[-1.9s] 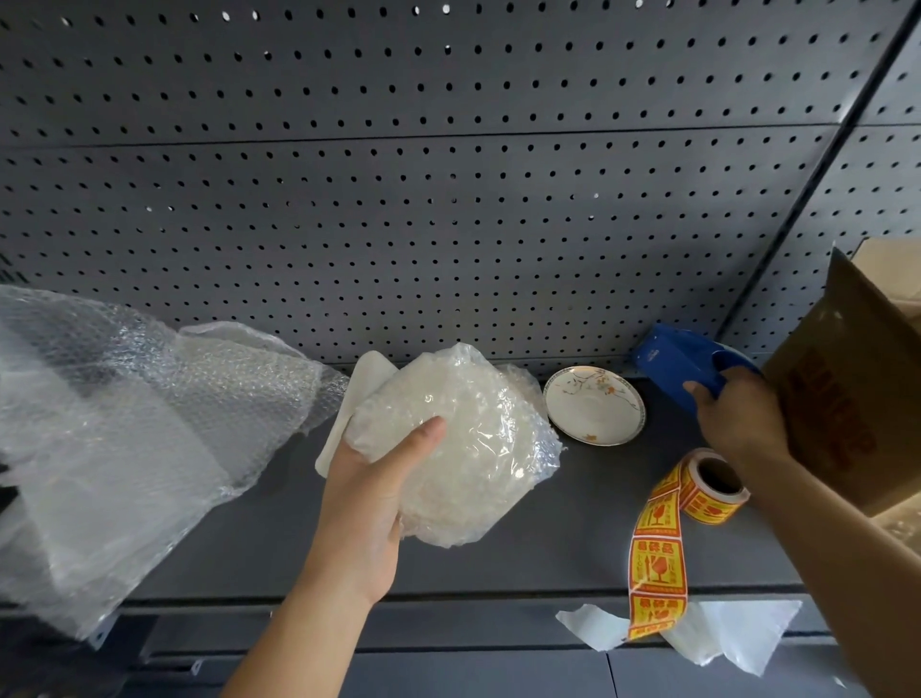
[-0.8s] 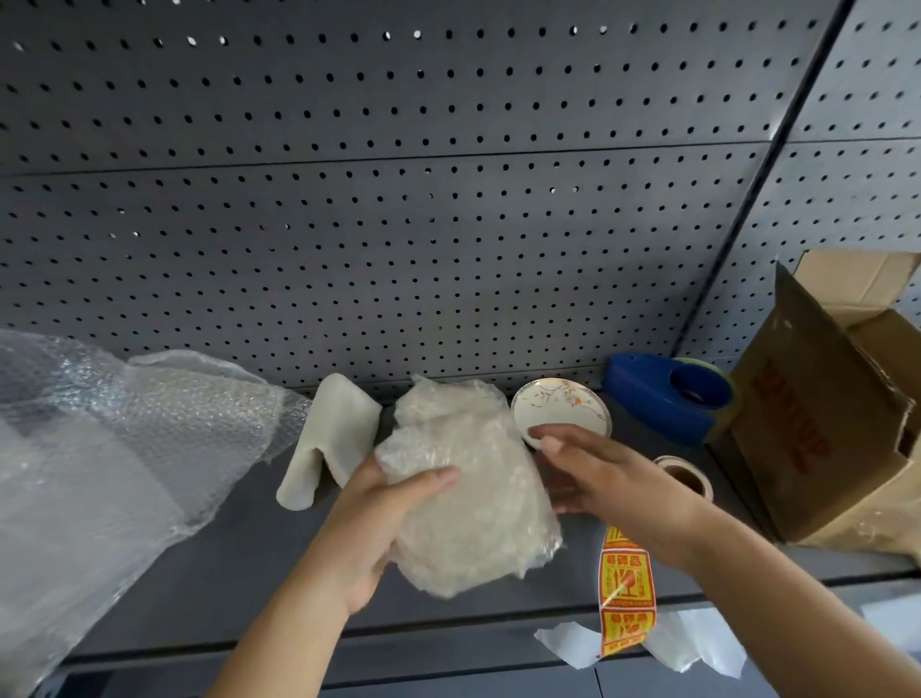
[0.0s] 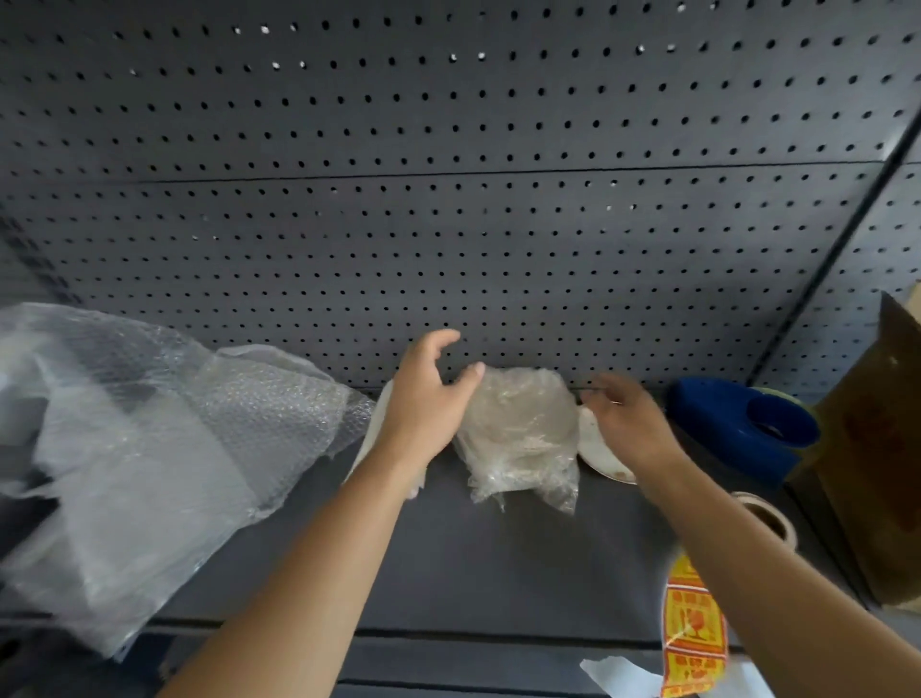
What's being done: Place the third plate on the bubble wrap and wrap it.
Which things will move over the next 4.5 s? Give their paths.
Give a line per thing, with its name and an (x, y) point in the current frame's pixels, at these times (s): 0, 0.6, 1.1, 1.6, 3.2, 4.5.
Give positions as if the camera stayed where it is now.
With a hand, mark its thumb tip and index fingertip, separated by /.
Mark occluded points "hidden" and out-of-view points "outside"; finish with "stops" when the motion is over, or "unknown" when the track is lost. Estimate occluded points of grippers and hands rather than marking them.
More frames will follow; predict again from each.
clear bubble wrap sheet: (166, 432) (166, 432) hidden hidden (393, 537) (438, 575)

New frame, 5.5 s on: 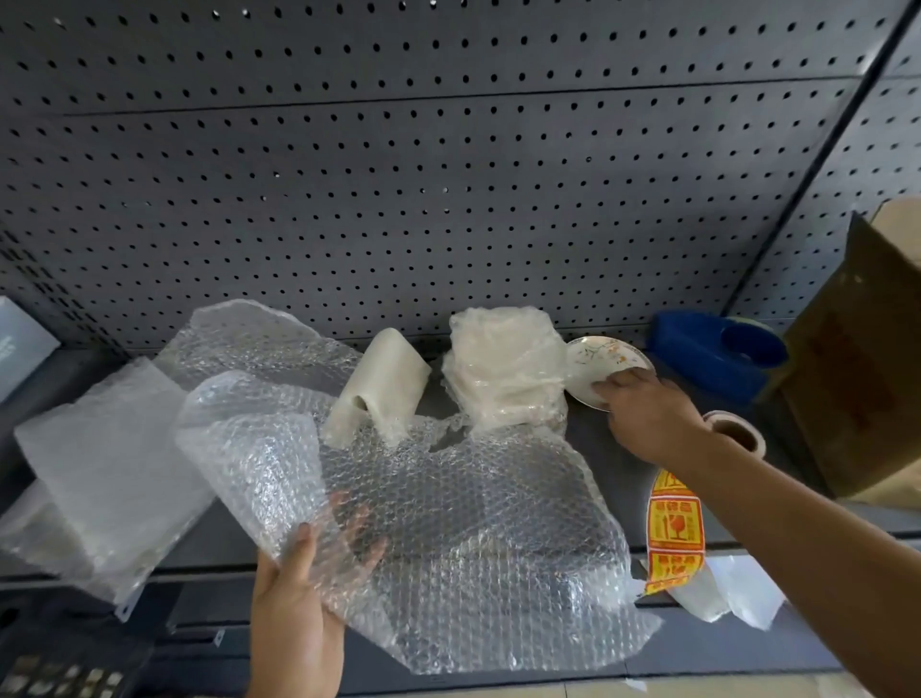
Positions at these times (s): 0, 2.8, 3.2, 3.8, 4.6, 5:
small white floral plate: (604, 370) hidden hidden hidden (581, 376) (581, 378)
clear bubble wrap sheet: (439, 525) hidden hidden hidden (581, 410) (579, 424)

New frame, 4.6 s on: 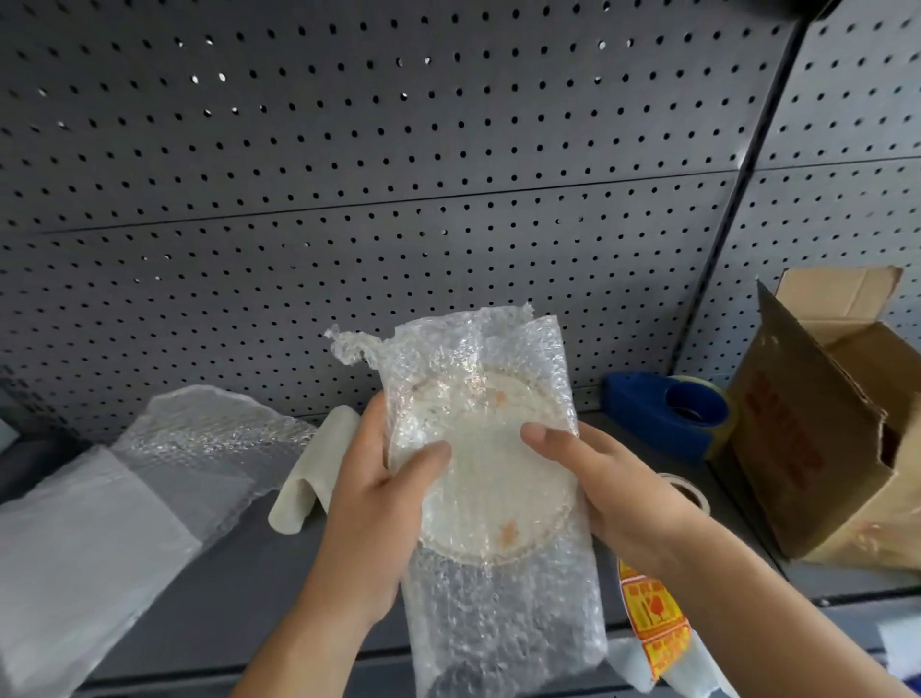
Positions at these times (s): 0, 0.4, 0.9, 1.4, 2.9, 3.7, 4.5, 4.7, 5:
small white floral plate: (482, 465) (488, 464) (522, 412) (489, 445) (477, 564) (467, 559) (416, 580) (410, 573) (409, 584)
clear bubble wrap sheet: (489, 496) (492, 509) (513, 472) (487, 495) (481, 615) (474, 610) (417, 590) (409, 583) (407, 594)
left hand: (447, 439)/(431, 382) (457, 439)/(448, 392) unknown
right hand: (528, 431)/(507, 420) (511, 464)/(475, 450) (536, 418)/(503, 416) (507, 446)/(485, 438) (493, 472)/(480, 509) (475, 483)/(461, 461) (413, 614)/(407, 605) (409, 604)/(410, 602) (416, 614)/(415, 611)

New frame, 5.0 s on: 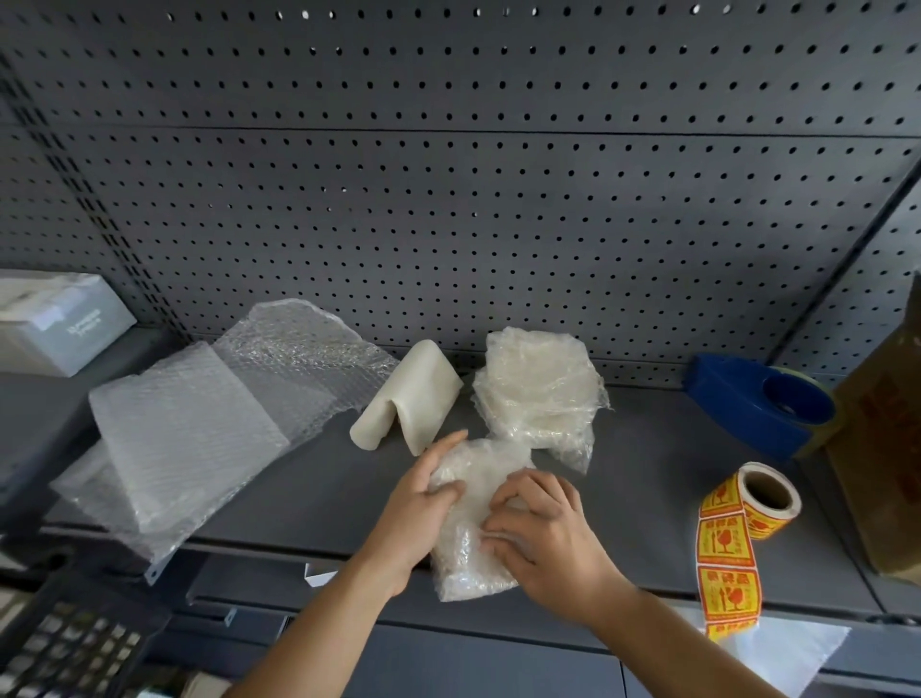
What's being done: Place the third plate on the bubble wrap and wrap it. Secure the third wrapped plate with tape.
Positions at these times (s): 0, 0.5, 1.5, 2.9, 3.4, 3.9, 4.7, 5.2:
small white floral plate: (482, 512) (477, 515) (485, 511) (472, 504) (450, 487) (450, 492) (437, 484) (451, 505)
clear bubble wrap sheet: (479, 521) (477, 520) (485, 516) (473, 509) (453, 491) (455, 499) (437, 495) (451, 526)
blue tape dispenser with clear tape: (763, 406) (763, 406) (763, 406) (753, 395) (781, 358) (581, 479) (511, 515) (502, 496)
left hand: (464, 481)/(474, 430) (485, 583)/(476, 438) (478, 552)/(484, 445) (482, 553)/(452, 441) (464, 511)/(407, 433) (463, 502)/(412, 436) (429, 461)/(436, 440) (449, 456)/(454, 414)
right hand: (486, 541)/(484, 538) (481, 532)/(480, 527) (511, 516)/(519, 510) (736, 427)/(773, 383) (775, 373)/(805, 361) (642, 516)/(596, 467) (533, 504)/(511, 495) (532, 484)/(505, 479)

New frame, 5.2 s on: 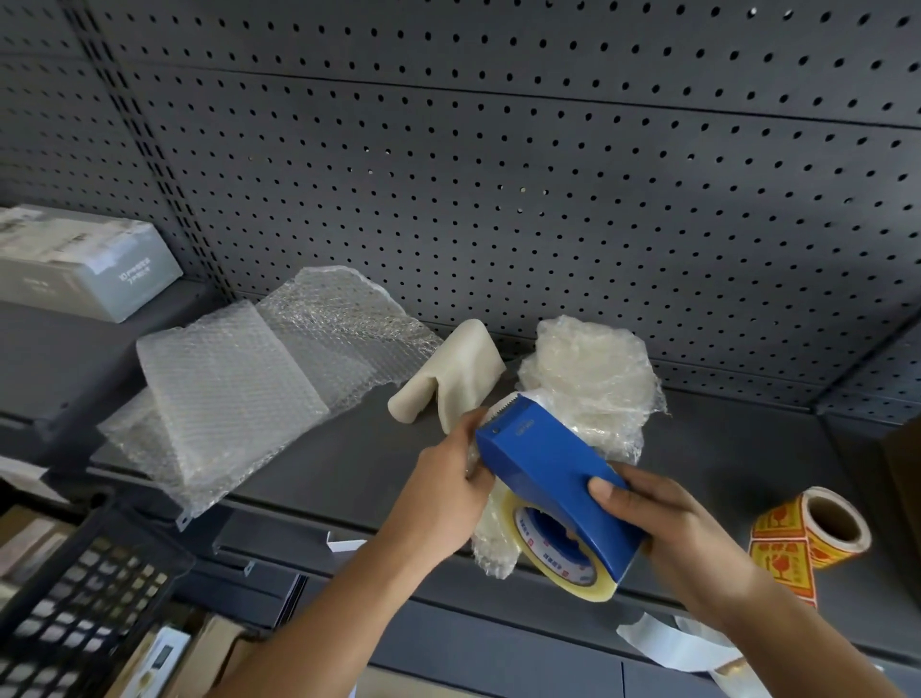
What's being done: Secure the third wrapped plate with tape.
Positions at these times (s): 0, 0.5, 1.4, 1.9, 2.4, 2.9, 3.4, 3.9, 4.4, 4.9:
small white floral plate: (497, 496) (494, 488) (497, 483) (495, 484) (465, 443) (490, 448) (499, 460) (486, 445) (522, 431) (542, 437)
clear bubble wrap sheet: (495, 518) (496, 505) (499, 502) (498, 503) (469, 463) (497, 480) (506, 485) (490, 473) (519, 462) (535, 469)
blue tape dispenser with clear tape: (560, 496) (559, 493) (554, 469) (544, 466) (565, 460) (564, 443) (595, 466) (560, 481) (625, 458) (693, 434)
white folded plastic stand: (450, 373) (450, 373) (450, 373) (450, 373) (431, 364) (434, 378) stops
left hand: (497, 446)/(507, 403) (542, 528)/(508, 405) (475, 470)/(482, 417) (493, 454)/(468, 395) (430, 425)/(439, 377) (459, 455)/(469, 396) (455, 467)/(488, 389) (456, 438)/(466, 385) (462, 461)/(502, 400) (478, 477)/(522, 405)
right hand: (594, 488)/(561, 478) (581, 471)/(559, 472) (548, 428)/(551, 459) (527, 420)/(540, 454) (570, 411)/(567, 447) (573, 370)/(568, 426) (589, 386)/(592, 448) (591, 436)/(571, 468) unknown

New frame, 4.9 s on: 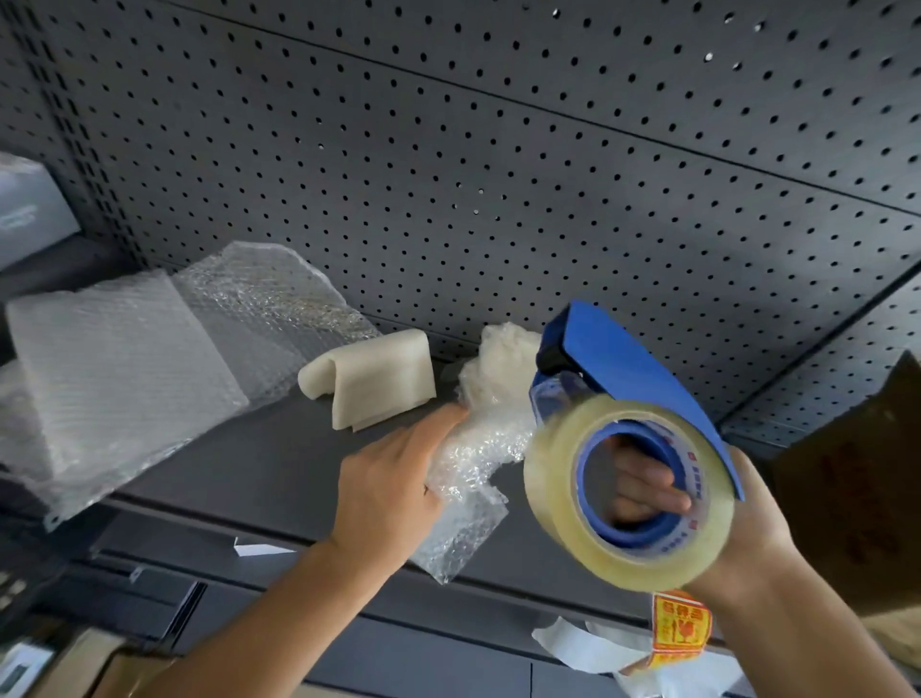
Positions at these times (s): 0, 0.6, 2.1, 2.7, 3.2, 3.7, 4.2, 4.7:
small white floral plate: (479, 445) (486, 505) (479, 496) (488, 500) (478, 486) (472, 485) (410, 461) (437, 481)
clear bubble wrap sheet: (469, 478) (460, 544) (441, 531) (463, 538) (454, 533) (450, 533) (427, 494) (445, 517)
blue tape dispenser with clear tape: (630, 453) (621, 494) (667, 479) (620, 411) (623, 439) (636, 431) (646, 393) (632, 400)
left hand: (409, 483)/(463, 411) (430, 481)/(528, 447) (442, 446)/(524, 459) (435, 478)/(532, 438) (435, 455)/(521, 419) (422, 458)/(503, 432) (381, 436)/(377, 404) (506, 401)/(490, 355)
right hand: (626, 428)/(594, 431) (634, 402)/(619, 467) (652, 378)/(667, 451) (662, 324)/(631, 372) (649, 359)/(617, 404) (668, 351)/(634, 398) (688, 333)/(647, 356) (666, 350)/(639, 367)

